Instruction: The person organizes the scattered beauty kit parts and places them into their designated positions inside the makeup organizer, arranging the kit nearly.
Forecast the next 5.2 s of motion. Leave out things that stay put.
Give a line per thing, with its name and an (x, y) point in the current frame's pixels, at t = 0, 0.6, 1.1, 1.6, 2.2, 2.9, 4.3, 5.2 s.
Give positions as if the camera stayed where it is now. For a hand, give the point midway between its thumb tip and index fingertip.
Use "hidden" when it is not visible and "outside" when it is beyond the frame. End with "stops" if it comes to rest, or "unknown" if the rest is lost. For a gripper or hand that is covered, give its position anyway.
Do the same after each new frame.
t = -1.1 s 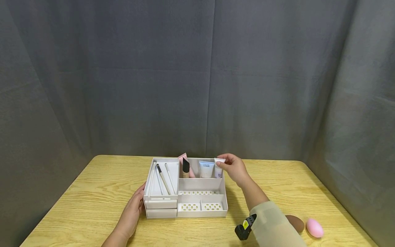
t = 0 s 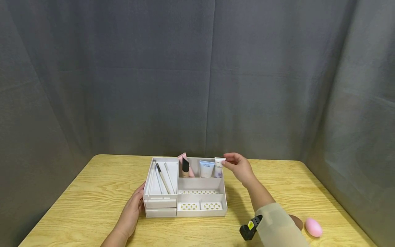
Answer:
pink makeup sponge: (314, 227) (314, 227) (314, 227) (314, 227) (314, 227) (314, 227) (314, 227) (322, 227)
right hand: (222, 157) (236, 160) (249, 167) (264, 175) (281, 188) (296, 199) (307, 213) (311, 218)

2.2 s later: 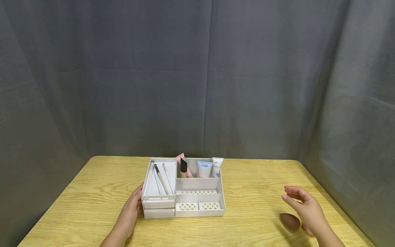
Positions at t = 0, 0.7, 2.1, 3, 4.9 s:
pink makeup sponge: (307, 227) (307, 227) (311, 225) (319, 225) (282, 192)
right hand: (278, 187) (293, 198) (303, 212) (308, 216) (278, 187)

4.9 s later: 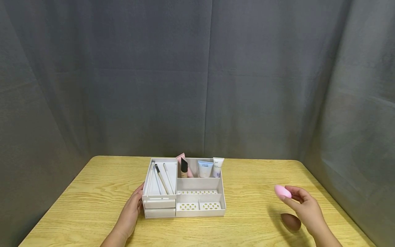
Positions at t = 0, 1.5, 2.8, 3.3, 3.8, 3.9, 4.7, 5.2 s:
pink makeup sponge: (283, 192) (240, 181) (200, 190) (193, 196) (189, 201) (188, 202) (186, 205) (186, 205)
right hand: (279, 188) (239, 178) (202, 187) (196, 192) (192, 197) (191, 197) (189, 200) (188, 201)

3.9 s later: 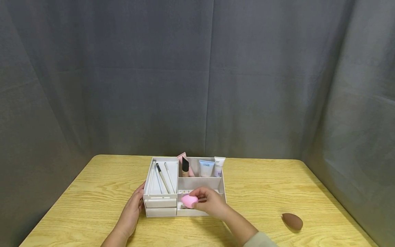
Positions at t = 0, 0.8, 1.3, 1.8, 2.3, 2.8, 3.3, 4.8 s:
right hand: (192, 197) (190, 200) (189, 200) (190, 199) (196, 196) (205, 189) (216, 186) (262, 187)

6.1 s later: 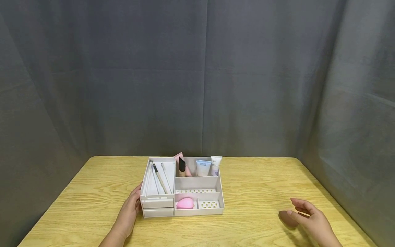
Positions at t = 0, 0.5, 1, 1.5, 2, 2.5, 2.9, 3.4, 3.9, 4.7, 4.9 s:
brown makeup sponge: (288, 219) (288, 219) (290, 218) (291, 217) (288, 214) (282, 207) (274, 201) (265, 194) (251, 190) (228, 189) (221, 190)
right hand: (284, 200) (284, 206) (284, 208) (284, 208) (283, 205) (278, 200) (271, 194) (262, 188) (250, 184) (228, 183) (222, 185)

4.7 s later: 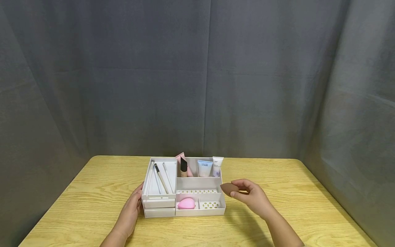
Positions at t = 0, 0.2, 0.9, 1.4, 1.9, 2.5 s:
brown makeup sponge: (230, 189) (223, 191) (211, 197) (209, 199) (207, 201) hidden
right hand: (230, 184) (224, 185) (213, 192) (209, 194) (208, 197) unknown

